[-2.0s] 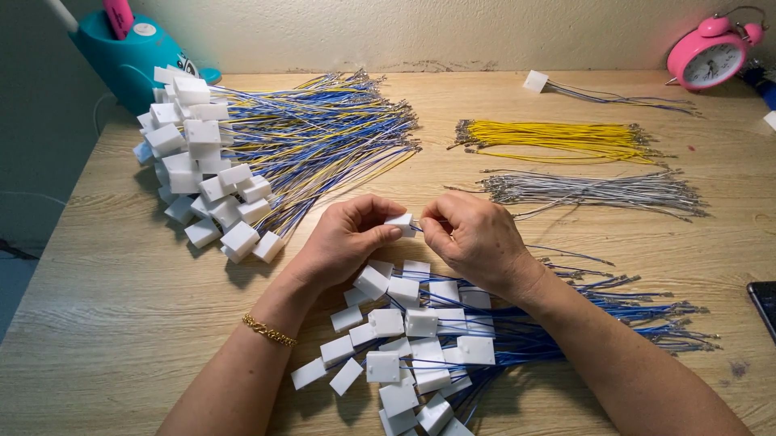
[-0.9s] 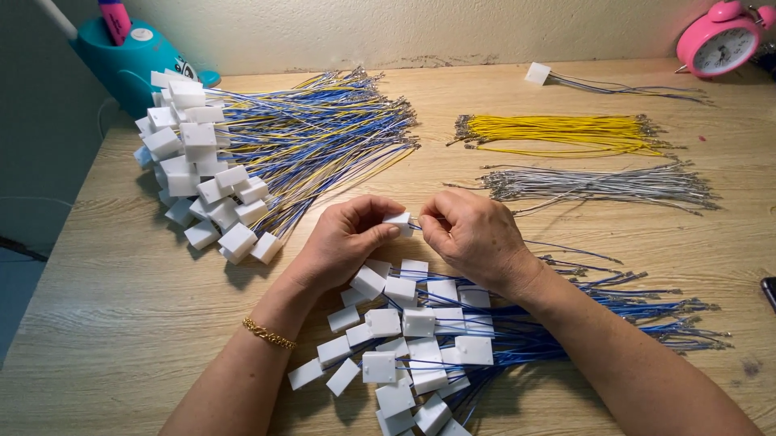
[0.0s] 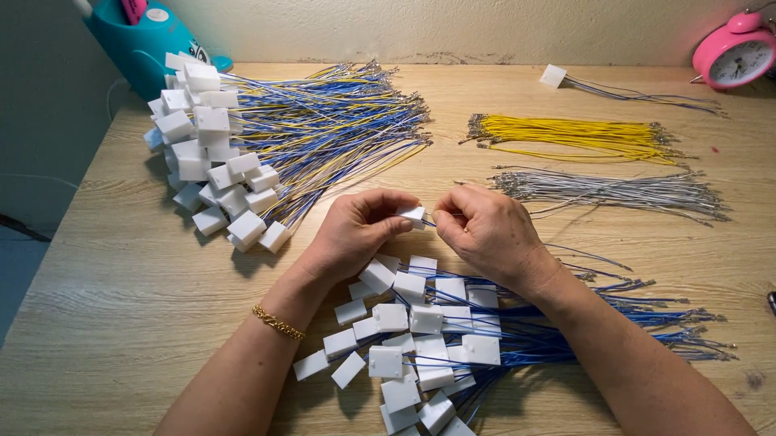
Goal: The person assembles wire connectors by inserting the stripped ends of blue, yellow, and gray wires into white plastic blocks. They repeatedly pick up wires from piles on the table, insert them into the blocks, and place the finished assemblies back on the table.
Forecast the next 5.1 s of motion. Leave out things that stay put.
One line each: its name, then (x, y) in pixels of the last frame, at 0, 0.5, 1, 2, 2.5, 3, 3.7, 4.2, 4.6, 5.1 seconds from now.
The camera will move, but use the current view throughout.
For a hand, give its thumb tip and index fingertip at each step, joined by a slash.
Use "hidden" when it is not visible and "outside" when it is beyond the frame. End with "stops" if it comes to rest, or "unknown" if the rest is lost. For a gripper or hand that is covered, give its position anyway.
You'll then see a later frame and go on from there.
gray wire: (430, 216) (430, 221) (431, 217) (503, 225) (504, 225) (505, 226) (506, 227) (511, 226) hidden hidden
yellow wire: hidden hidden hidden hidden hidden hidden (611, 134) (675, 42) (615, 131) (550, 227)
right hand: (437, 212)/(442, 220) (431, 211)/(436, 220) (433, 211)/(433, 217) (520, 137)/(520, 137) (535, 117)/(537, 117) (529, 133)/(526, 131) (523, 116)/(520, 112) outside (460, 201)/(461, 202) (447, 212)/(452, 218)

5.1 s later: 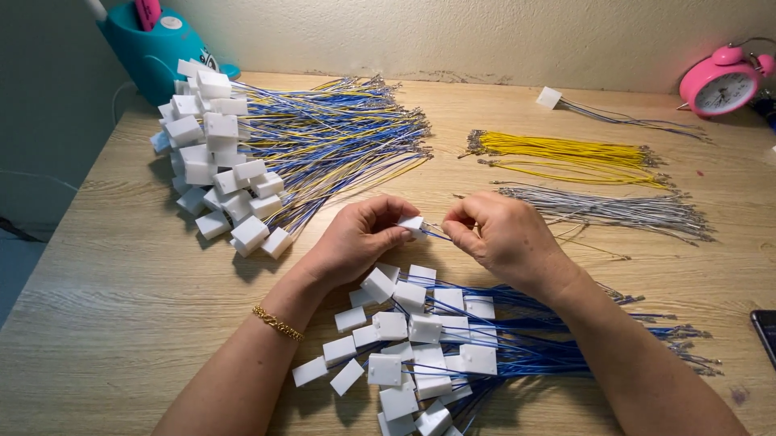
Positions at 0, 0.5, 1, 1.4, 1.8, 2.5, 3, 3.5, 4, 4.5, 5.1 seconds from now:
white connector block with blue wires: (412, 226) (412, 225) (412, 227) (413, 227) (414, 234) (410, 221) (242, 87) (217, 74) (225, 72) stops
yellow wire: (546, 241) (547, 241) (543, 256) (540, 251) (541, 257) hidden hidden hidden hidden hidden hidden
white connector block with blue wires: (479, 360) (479, 360) (479, 360) (479, 360) (479, 360) (479, 360) (479, 360) (479, 360) (479, 360) (479, 360) (479, 330)
left hand: (412, 233)/(418, 214) (412, 233)/(419, 214) (415, 235)/(421, 215) (414, 235)/(419, 216) (414, 240)/(421, 220) (409, 226)/(416, 206) (228, 83)/(232, 71) (203, 81)/(203, 68) (401, 208)/(421, 183) (412, 232)/(424, 217) (413, 234)/(423, 220)
right hand: (448, 223)/(452, 229) (445, 223)/(453, 233) (442, 221)/(447, 227) (438, 224)/(443, 232) (435, 225)/(431, 233) (446, 230)/(437, 233) (484, 103)/(473, 112) (418, 105)/(413, 89) (479, 283)/(477, 286) (496, 317)/(499, 313) (509, 342)/(513, 340)

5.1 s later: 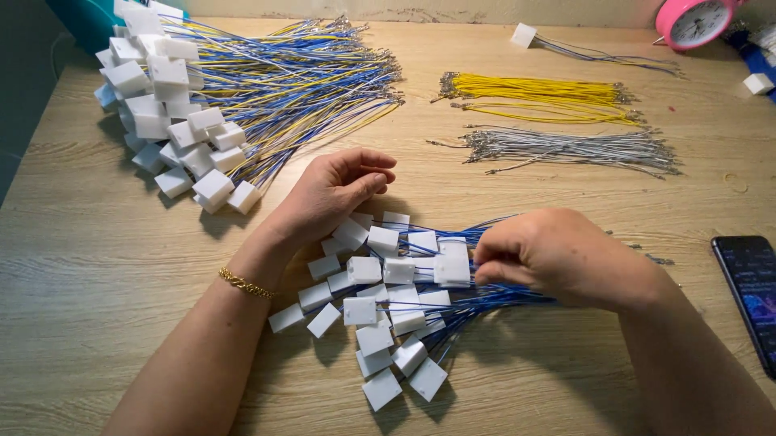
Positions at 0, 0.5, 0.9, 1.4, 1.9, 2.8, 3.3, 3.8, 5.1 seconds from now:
white connector block with blue wires: (452, 269) (408, 165) (385, 168) (385, 176) (385, 176) (381, 166) (383, 167) stops
gray wire: hidden hidden hidden hidden (515, 173) (416, 160) (412, 160) (413, 160) (514, 191)
left hand: (384, 181)/(395, 166) (407, 180)/(415, 143) (387, 181)/(394, 155) (382, 190)/(393, 165) (382, 189)/(392, 165) (383, 178)/(392, 153) stops
right hand: (481, 279)/(485, 276) (434, 170)/(429, 177) (556, 178)/(542, 186) (536, 141)/(533, 143) (507, 164)/(520, 165) (422, 157)/(428, 161) (420, 157)/(427, 164) (417, 155)/(427, 163) (406, 156)/(421, 164)

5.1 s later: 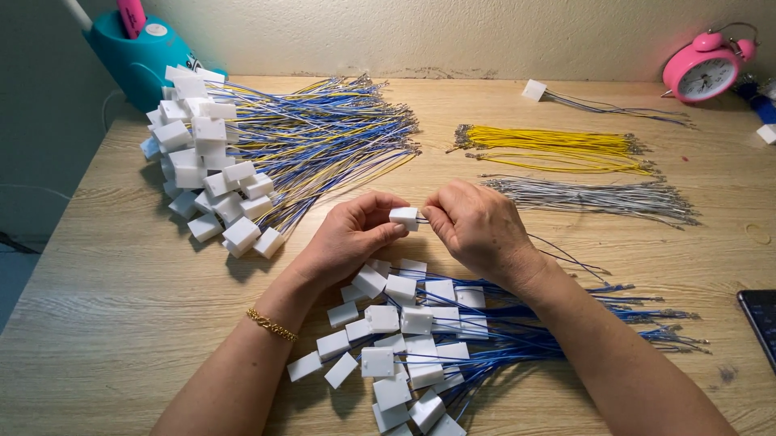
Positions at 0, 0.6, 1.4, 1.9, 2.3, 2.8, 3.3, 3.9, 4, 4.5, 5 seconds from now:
gray wire: (529, 243) (520, 247) (502, 222) (498, 219) (496, 223) (504, 225) (502, 233) hidden hidden hidden hidden
yellow wire: hidden hidden hidden hidden hidden (594, 117) (700, 74) (454, 205) (455, 206) (464, 210) (459, 216)
right hand: (423, 207)/(437, 215) (418, 205)/(427, 215) (525, 181)/(518, 186) (485, 141)/(484, 139) (489, 141)/(491, 141) (566, 76)/(560, 80) outside (440, 207)/(440, 208) (439, 208)/(441, 210) (439, 213)/(438, 214) (432, 211)/(429, 213)

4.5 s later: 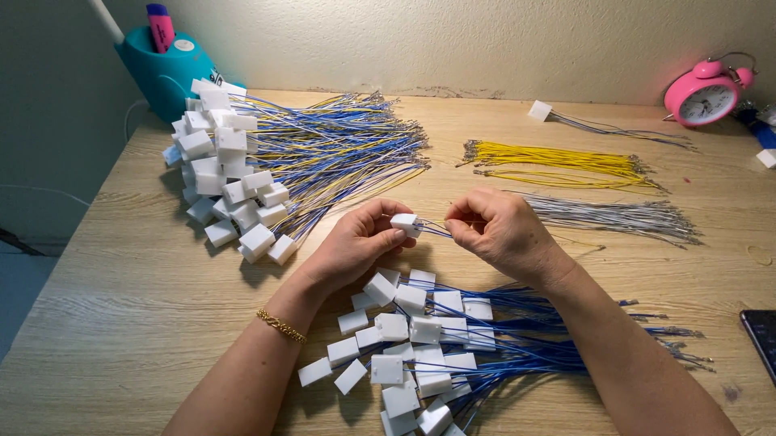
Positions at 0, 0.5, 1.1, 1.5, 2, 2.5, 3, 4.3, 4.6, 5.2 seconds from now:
white connector block with blue wires: (406, 224) (407, 225) (408, 228) (414, 229) (270, 94) (208, 91) hidden hidden hidden hidden
yellow wire: (473, 223) (467, 228) (461, 268) (454, 251) hidden hidden hidden hidden hidden hidden
left hand: (406, 235)/(415, 214) (406, 235)/(415, 215) (410, 237)/(416, 218) (412, 241)/(420, 220) (267, 106)/(269, 79) (222, 95)/(205, 67) (409, 221)/(420, 195) (413, 227)/(428, 208) (417, 244)/(429, 222) (414, 245)/(420, 224)
right hand: (448, 225)/(448, 226) (442, 223)/(439, 225) (436, 230)/(439, 235) (440, 222)/(429, 228) (504, 129)/(492, 137) (414, 133)/(408, 125) (507, 319)/(502, 318) (564, 234)/(557, 232) (565, 251)/(556, 252) (517, 186)/(516, 187)

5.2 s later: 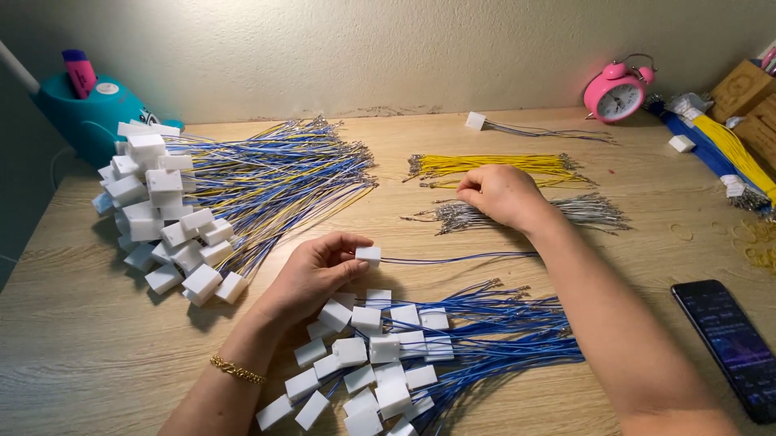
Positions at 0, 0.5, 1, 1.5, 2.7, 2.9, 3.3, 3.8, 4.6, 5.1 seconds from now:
gray wire: hidden hidden (513, 202) hidden (392, 247) (394, 249) (391, 252) (389, 252) (494, 264) (487, 255)
right hand: (461, 195)/(460, 196) (451, 196)/(454, 198) (469, 173)/(470, 177) (435, 203)/(438, 205) (397, 242)/(409, 248) (400, 244)/(412, 250) (395, 248)/(406, 255) (390, 248)/(399, 258) (398, 247)/(408, 254) (389, 243)/(397, 253)

